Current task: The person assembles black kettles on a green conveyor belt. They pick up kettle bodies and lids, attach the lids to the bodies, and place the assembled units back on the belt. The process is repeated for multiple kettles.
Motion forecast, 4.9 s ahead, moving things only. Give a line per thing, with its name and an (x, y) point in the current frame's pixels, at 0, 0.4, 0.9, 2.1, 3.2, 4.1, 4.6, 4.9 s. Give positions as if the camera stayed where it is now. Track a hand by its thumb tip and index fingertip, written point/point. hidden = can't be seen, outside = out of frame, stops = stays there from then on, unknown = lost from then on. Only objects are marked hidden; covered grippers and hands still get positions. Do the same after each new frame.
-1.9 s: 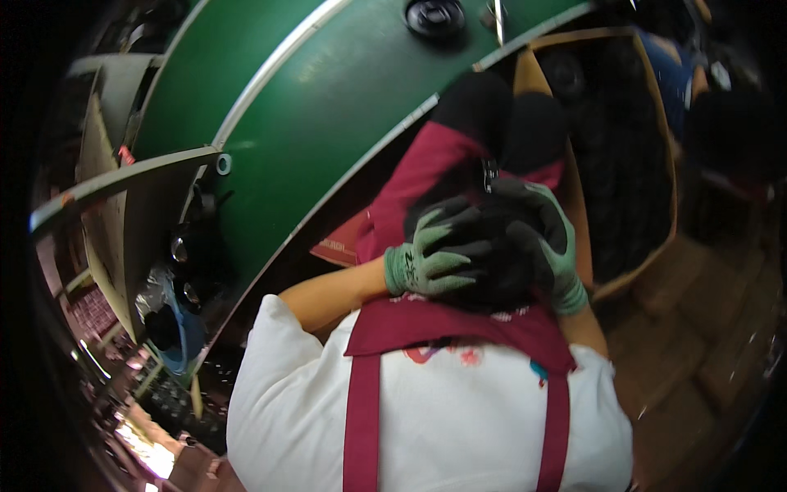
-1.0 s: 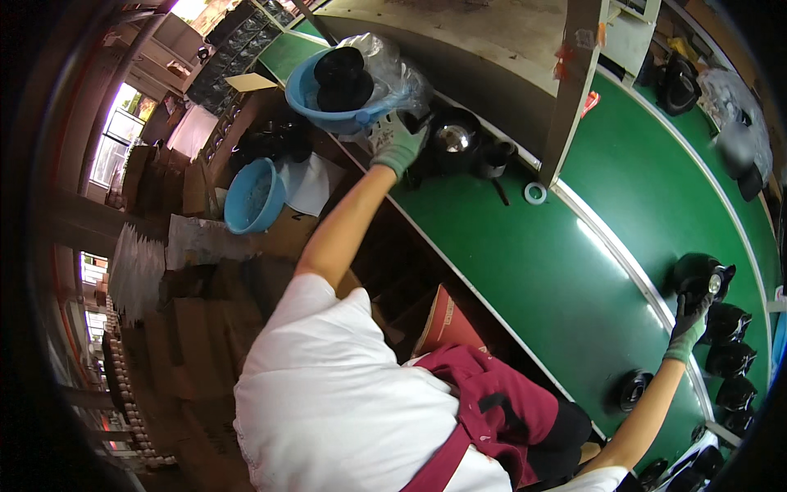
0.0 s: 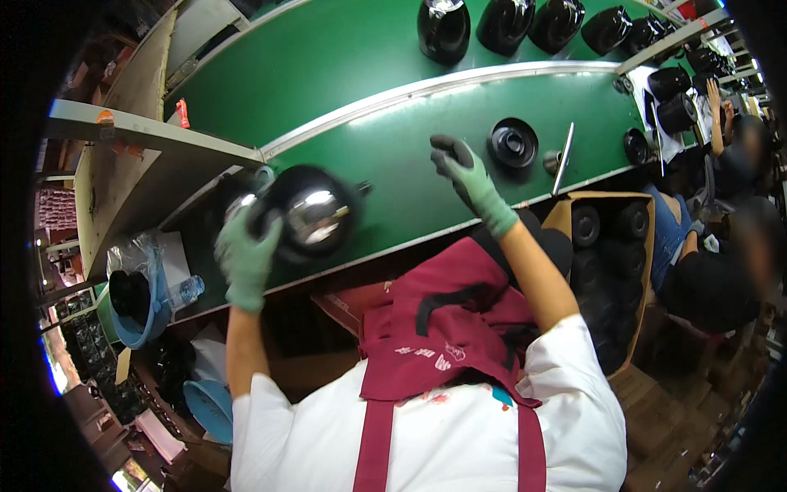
black kettle body with silver liner: (309, 215) (463, 172) (510, 245) (469, 302) (395, 251) (454, 296) (455, 306) (463, 299)
black kettle body with silver liner: (240, 207) (393, 136) (395, 142) stops
round black lid: hidden hidden hidden hidden (461, 192) (548, 319) (541, 333) (558, 335)
left hand: (276, 216)/(259, 201) (438, 159)/(417, 154) (442, 263)/(474, 230) (435, 280)/(448, 261) (382, 263)/(392, 241) (413, 289)/(427, 269) (410, 283)/(417, 258) (408, 271)/(418, 253)
right hand: (439, 151)/(438, 136) (461, 224)/(460, 200) (567, 266)/(575, 246) (523, 324)/(532, 280) (459, 190)/(466, 163) (518, 356)/(551, 277) (531, 352)/(535, 291) (556, 344)/(565, 287)

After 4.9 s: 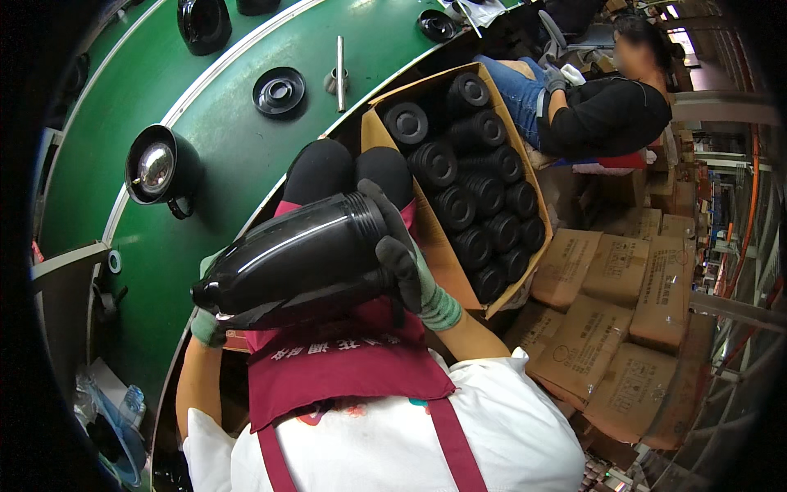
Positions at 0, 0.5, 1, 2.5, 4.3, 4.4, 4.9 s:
black kettle body with silver liner: (295, 263) (296, 265) (300, 274) (296, 261) (317, 264) (328, 253) (329, 234)
round black lid: (384, 240) (382, 233) (393, 245) (383, 226) (391, 236) (422, 224) (432, 208)
left hand: (235, 271)/(240, 248) (257, 294)/(256, 258) (258, 271)/(263, 242) (249, 264)/(249, 239) (295, 275)/(305, 252) (276, 260)/(286, 239) (266, 264)/(266, 240)
right hand: (376, 251)/(366, 185) (381, 273)/(371, 187) (397, 236)/(371, 203) (362, 257)/(378, 176) (401, 228)/(390, 179) (404, 226)/(397, 177) (406, 239)/(410, 181)

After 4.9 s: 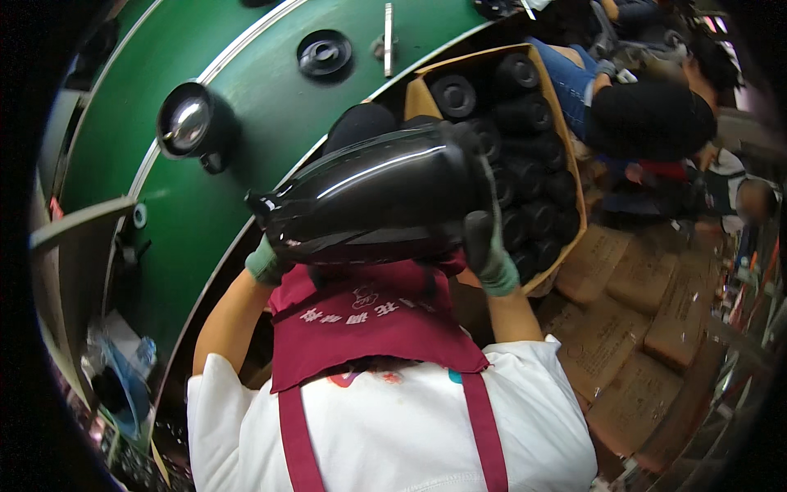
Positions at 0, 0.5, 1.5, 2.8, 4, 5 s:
black kettle body with silver liner: (369, 199) (362, 206) (434, 226) (475, 190) (402, 218) (403, 211)
round black lid: (480, 182) (433, 198) (453, 202) (532, 172) (399, 194) (406, 186)
left hand: (300, 225)/(302, 201) (305, 190)/(312, 165) (450, 273)/(445, 230) (394, 249)/(382, 164) (392, 158)/(390, 146) (428, 231)/(431, 193)
right hand: (450, 211)/(459, 152) (440, 178)/(422, 149) (492, 210)/(453, 181) (511, 180)/(508, 137) (422, 174)/(415, 143) (370, 65)/(402, 50)

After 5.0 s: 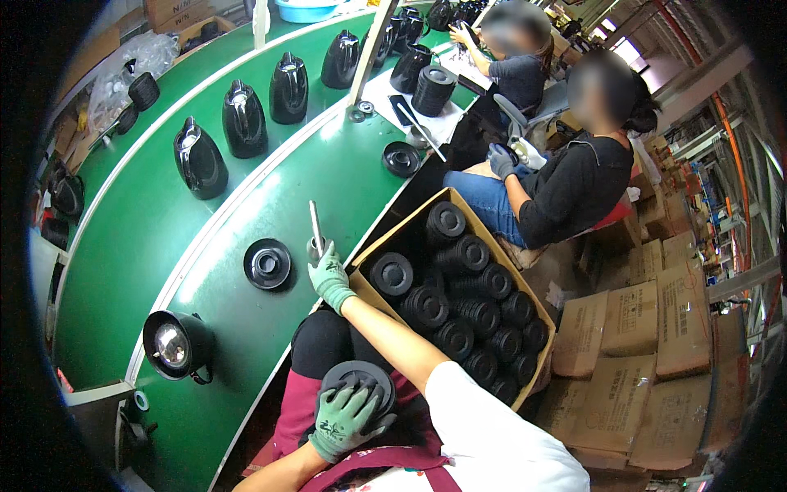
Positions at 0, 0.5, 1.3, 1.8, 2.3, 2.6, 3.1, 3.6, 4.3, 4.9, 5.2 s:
black kettle body with silver liner: (359, 412) (375, 413) (375, 413) (375, 413) (375, 413) (375, 413) (375, 413) (383, 416) (373, 419) (365, 424) (382, 416)
round black lid: (357, 390) (364, 390) (364, 390) (364, 390) (364, 390) (364, 390) (364, 390) (368, 378) (357, 381) (344, 389) (363, 378)
metal T-handle wrench: (317, 236) (339, 363) (366, 361) (362, 360) (355, 360) (356, 387) (364, 374) hidden hidden hidden hidden
left hand: (386, 421)/(378, 394) (318, 367)/(310, 333) (367, 387)/(344, 359) (377, 382)/(348, 374) (358, 375)/(338, 354) (349, 336)/(345, 316) (359, 314)/(366, 283) (392, 414)/(371, 375) (378, 408)/(361, 382) (367, 425)/(349, 399) (389, 404)/(390, 380)
right hand: (304, 263)/(329, 239) (380, 346)/(369, 331) (365, 362)/(347, 328) (352, 340)/(341, 326) (352, 333)/(349, 332) (395, 387)/(391, 387) (390, 355)/(377, 318) (321, 252)/(327, 231) (384, 370)/(377, 362) (358, 351)/(339, 342) (353, 365)/(331, 353)

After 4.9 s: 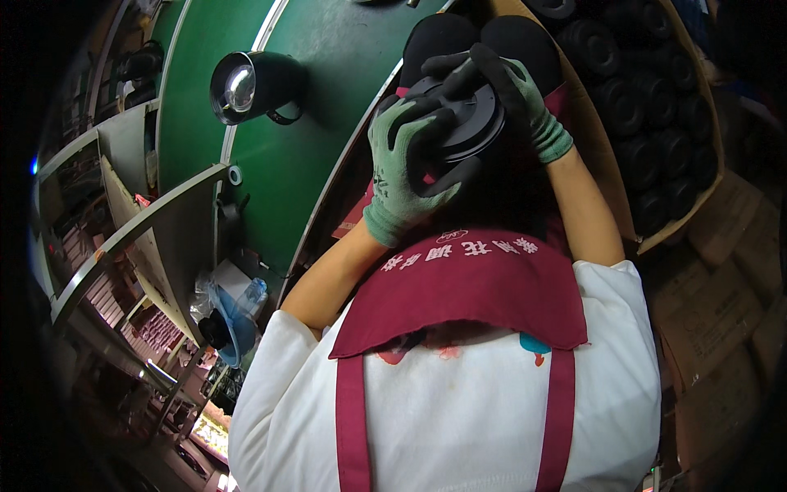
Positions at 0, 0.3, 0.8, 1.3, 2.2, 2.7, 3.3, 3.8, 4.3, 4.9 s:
black kettle body with silver liner: (473, 170) (496, 159) (495, 156) (500, 156) (503, 165) (484, 176) (477, 165) (479, 160) (486, 145) (486, 145)
round black lid: (455, 118) (481, 101) (483, 127) (500, 136) (497, 112) (475, 117) (470, 104) (466, 107) (476, 105) (492, 50)
left hand: (471, 167)/(449, 115) (508, 136)/(516, 95) (567, 161)/(568, 131) (529, 203)/(549, 201) (493, 153)/(516, 117) (496, 157)/(463, 102) (362, 81)/(343, 48) (461, 131)/(439, 63) (390, 73)/(361, 41) (431, 64)/(406, 28)
right hand: (481, 65)/(456, 56) (466, 74)/(438, 61) (469, 93)/(434, 101) (513, 115)/(497, 107) (523, 69)/(493, 65) (525, 89)/(496, 93) (536, 100)/(533, 56) (488, 131)/(484, 83) (566, 91)/(553, 52) (523, 34)/(498, 18)

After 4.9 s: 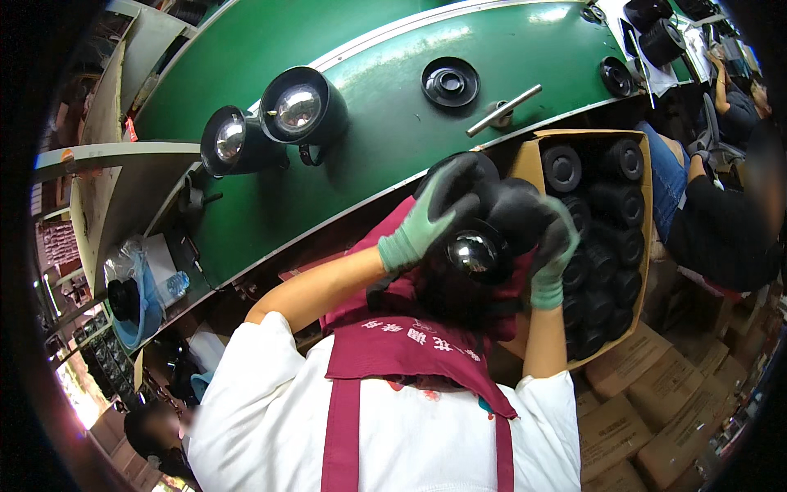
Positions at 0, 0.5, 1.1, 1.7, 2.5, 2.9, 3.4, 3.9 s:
black kettle body with silver liner: (465, 271) (465, 271) (519, 244) (473, 270) (454, 255) (402, 222) (398, 233) (405, 228)
round black lid: (516, 215) (518, 70) stops
round black lid: (617, 77) (617, 77) (617, 77) (617, 77) (617, 77) (619, 79) (558, 87) (546, 78)
left hand: (470, 204)/(467, 159) (430, 161)/(432, 135) (440, 263)/(469, 204) (421, 276)/(442, 237) (416, 228)/(432, 206) (398, 214)/(409, 202) (387, 222)/(396, 211) (391, 228)/(400, 212)
right hand: (548, 222)/(535, 194) (525, 142)/(518, 122) (562, 284)/(579, 249) (521, 294)/(525, 263) (519, 268)/(528, 218) (594, 96)/(615, 81) (584, 100)/(578, 95) (527, 87)/(557, 62)

